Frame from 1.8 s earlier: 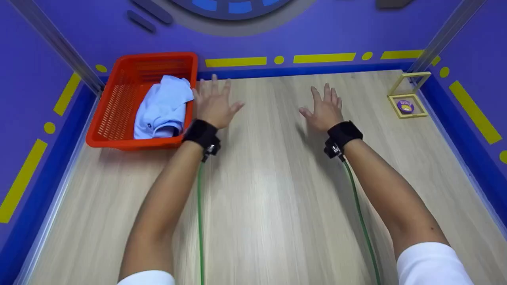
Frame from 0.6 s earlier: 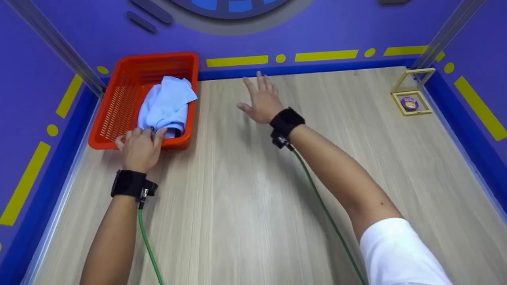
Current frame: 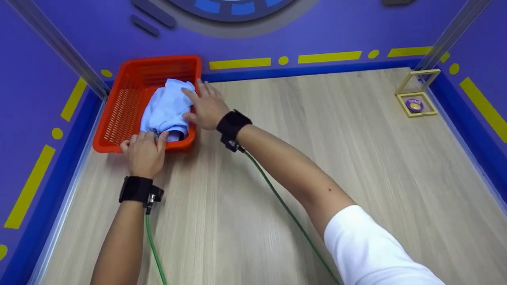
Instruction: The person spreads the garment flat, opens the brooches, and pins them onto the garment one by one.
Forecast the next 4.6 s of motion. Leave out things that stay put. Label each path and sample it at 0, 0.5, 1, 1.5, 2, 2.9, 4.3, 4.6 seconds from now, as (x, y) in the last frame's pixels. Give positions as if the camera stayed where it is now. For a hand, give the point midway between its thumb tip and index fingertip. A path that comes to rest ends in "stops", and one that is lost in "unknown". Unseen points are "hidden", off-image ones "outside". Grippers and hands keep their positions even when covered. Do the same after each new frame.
light blue button-up shirt: (168, 109) (167, 110) (167, 107) (171, 107) (162, 103) (192, 67) (278, 90) (285, 95)
right hand: (186, 105) (162, 123) (168, 131) (175, 125) (174, 114) (214, 73) (297, 92) (305, 98)

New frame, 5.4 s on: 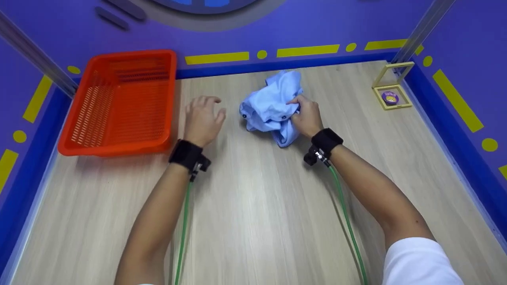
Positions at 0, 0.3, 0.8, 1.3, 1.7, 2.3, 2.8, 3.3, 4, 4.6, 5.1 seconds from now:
light blue button-up shirt: (273, 108) (274, 111) (279, 115) (283, 121) (288, 129) (287, 139) stops
left hand: (226, 108) (254, 106) (264, 117) (268, 127) (279, 143) (268, 131) (260, 136) (258, 131) (254, 116) (250, 108) (235, 107)
right hand: (294, 111) (293, 119) (287, 125) (297, 92) (278, 89) (280, 105) (282, 105) (287, 114) (291, 121) (299, 128) (298, 115)

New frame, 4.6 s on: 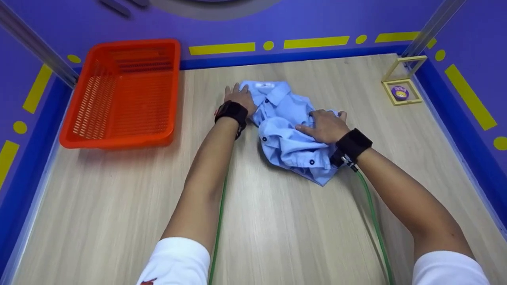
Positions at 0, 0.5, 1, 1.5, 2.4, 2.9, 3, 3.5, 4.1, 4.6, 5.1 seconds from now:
left hand: (256, 102) (241, 100) (246, 114) (257, 102) (247, 101) (242, 98) (241, 97) (235, 96) (228, 93) (235, 107) (224, 106)
right hand: (306, 123) (306, 109) (278, 107) (278, 112) (285, 111) (288, 111) (291, 111) unknown

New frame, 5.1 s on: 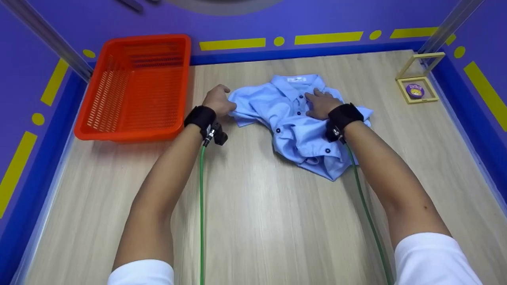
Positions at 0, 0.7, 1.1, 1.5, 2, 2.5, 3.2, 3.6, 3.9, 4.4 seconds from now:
left hand: (233, 101) (227, 96) (233, 109) (226, 119) (246, 96) (299, 103) (294, 108) (291, 111) stops
right hand: (309, 106) (313, 105) (314, 105) (315, 105) (341, 82) (356, 101) (352, 102) (351, 97) (359, 98) (365, 103)

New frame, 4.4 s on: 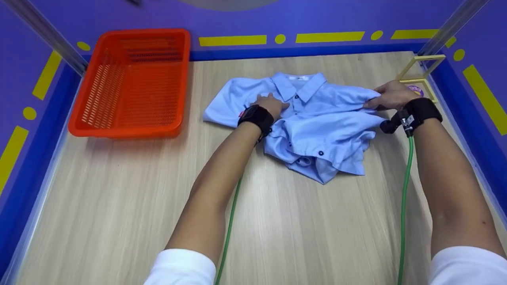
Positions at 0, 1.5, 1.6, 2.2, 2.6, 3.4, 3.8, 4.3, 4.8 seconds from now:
light blue button-up shirt: (303, 123) (307, 122) (307, 122) (306, 122) (307, 124) (307, 137) stops
left hand: (288, 112) (283, 110) (283, 110) (283, 110) (284, 111) (284, 111) (276, 113) (259, 145) (266, 160)
right hand: (365, 103) (398, 91) (397, 91) (324, 134) (313, 162) (298, 192) (309, 168) (316, 119) (286, 111)

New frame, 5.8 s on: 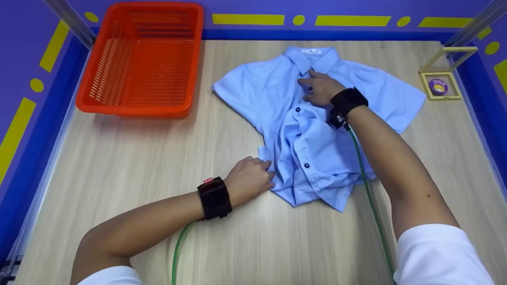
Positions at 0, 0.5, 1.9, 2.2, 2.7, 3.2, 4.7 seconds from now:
left hand: (274, 183) (262, 189) (256, 220) (261, 148) (238, 71) (240, 56) (229, 60)
right hand: (303, 93) (303, 90) (315, 71) (320, 70) (353, 82) (353, 93) (352, 93)

